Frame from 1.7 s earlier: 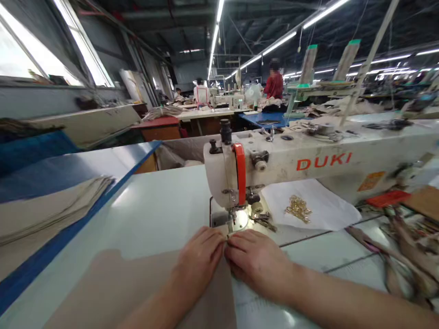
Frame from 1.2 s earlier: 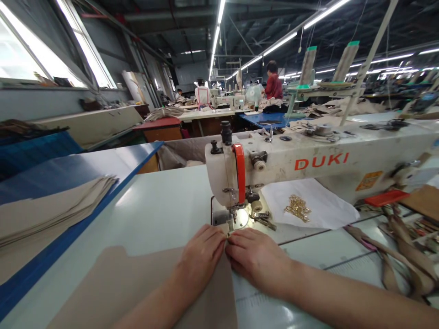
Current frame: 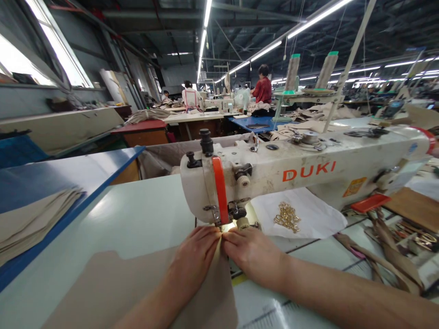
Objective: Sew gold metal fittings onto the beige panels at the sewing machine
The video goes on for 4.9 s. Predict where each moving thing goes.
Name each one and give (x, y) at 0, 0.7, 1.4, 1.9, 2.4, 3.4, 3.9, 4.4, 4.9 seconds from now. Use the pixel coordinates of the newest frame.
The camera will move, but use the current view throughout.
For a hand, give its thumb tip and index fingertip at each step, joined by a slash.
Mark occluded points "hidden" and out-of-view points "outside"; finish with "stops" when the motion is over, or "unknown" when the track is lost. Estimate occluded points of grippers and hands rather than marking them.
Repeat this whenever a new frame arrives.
beige panel: (144, 288) (136, 303) (138, 295) (140, 295) (138, 306) (133, 239) (138, 216) stops
gold metal ring fitting: hidden hidden hidden hidden hidden (188, 195) (181, 182) stops
left hand: (218, 238)/(225, 238) (218, 239)/(225, 238) (213, 249)/(226, 241) (215, 243)/(223, 236) (213, 243)/(221, 236) (152, 264)/(169, 243) (20, 226)/outside outside outside
right hand: (227, 255)/(228, 254) (227, 257)/(227, 254) (225, 270)/(227, 266) (225, 263)/(225, 260) (225, 267)/(223, 264) (207, 320)/(201, 306) unknown

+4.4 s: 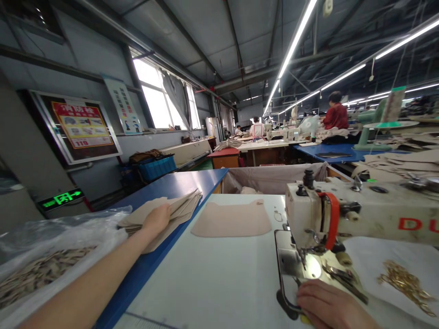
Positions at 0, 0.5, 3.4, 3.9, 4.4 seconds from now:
beige panel: (161, 211) (212, 321) (217, 279) stops
left hand: (172, 205)/(172, 213) outside (301, 277)/(296, 276) unknown
right hand: (306, 310)/(297, 309) outside/(283, 313) (401, 268)/(385, 266) (383, 254)/(391, 259) (401, 257)/(387, 253)

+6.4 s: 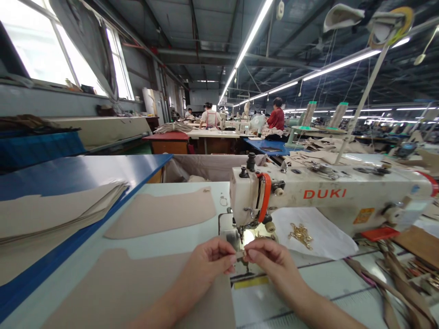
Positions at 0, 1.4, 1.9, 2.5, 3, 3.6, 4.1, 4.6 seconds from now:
beige panel: (137, 289) (137, 289) (137, 289) (137, 289) (141, 299) (158, 303) (158, 306) (162, 303)
gold metal ring fitting: (244, 254) (235, 256) (237, 257) (236, 256) (247, 259) (242, 245) (244, 244) (245, 247)
small beige fabric tab: (238, 256) (232, 258) (235, 259) (234, 259) (243, 259) (237, 245) (240, 245) (241, 246)
left hand: (239, 259)/(233, 257) (233, 262)/(229, 263) (239, 260)/(230, 255) (235, 260)/(230, 260) (218, 270)/(220, 246) (234, 260)/(237, 260) (237, 254)/(239, 263) (239, 254)/(242, 261)
right hand: (247, 254)/(245, 253) (240, 261)/(240, 265) (240, 259)/(242, 264) (241, 260)/(237, 266) (252, 270)/(251, 277) (241, 258)/(244, 262) (247, 250)/(244, 258) (247, 261)/(248, 264)

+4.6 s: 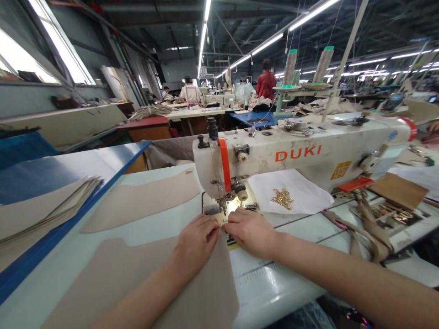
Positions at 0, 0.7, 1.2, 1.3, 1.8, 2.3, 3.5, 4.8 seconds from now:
beige panel: (147, 281) (145, 276) (148, 270) (148, 271) (148, 270) (146, 272) (162, 244) (160, 249)
left hand: (217, 227)/(221, 233) (217, 226)/(220, 233) (220, 225)/(223, 231) (220, 224)/(222, 231) (220, 224)/(223, 231) (216, 227)/(223, 228) (220, 212)/(226, 213) (217, 218)/(223, 212)
right hand: (227, 231)/(229, 233) (223, 252)/(226, 250) (224, 254)/(228, 255) (224, 254)/(229, 254) (224, 250)/(226, 249) (224, 244)/(225, 242) (229, 226)/(228, 224) (228, 233)/(228, 232)

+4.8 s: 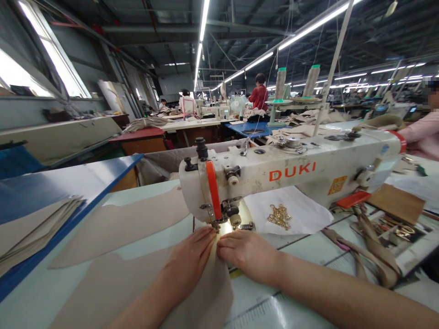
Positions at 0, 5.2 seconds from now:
beige panel: (141, 292) (125, 224)
left hand: (210, 244)/(217, 235) (207, 309)/(222, 266)
right hand: (222, 262)/(222, 260) (208, 316)/(202, 319)

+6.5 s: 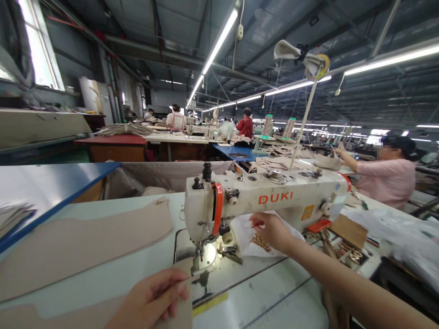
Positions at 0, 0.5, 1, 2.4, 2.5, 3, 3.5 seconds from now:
gold metal ring fitting: (252, 222) (220, 266) (195, 276) (185, 290) (185, 287) (182, 300) (177, 305)
small beige fabric tab: (187, 280) (192, 288) (182, 285) (180, 291) (177, 288) (174, 307) (174, 313)
left hand: (188, 287)/(190, 290) (188, 295)/(189, 304) (178, 294)/(179, 300) (186, 284)/(183, 295) (179, 274)/(181, 288) (187, 298)/(180, 301) (169, 313)/(169, 309)
right hand: (256, 228)/(249, 224) (223, 278)/(223, 270) (195, 283)/(196, 277) (182, 295)/(190, 288) (182, 293)/(191, 285) (180, 303)/(187, 296) outside/(186, 297)

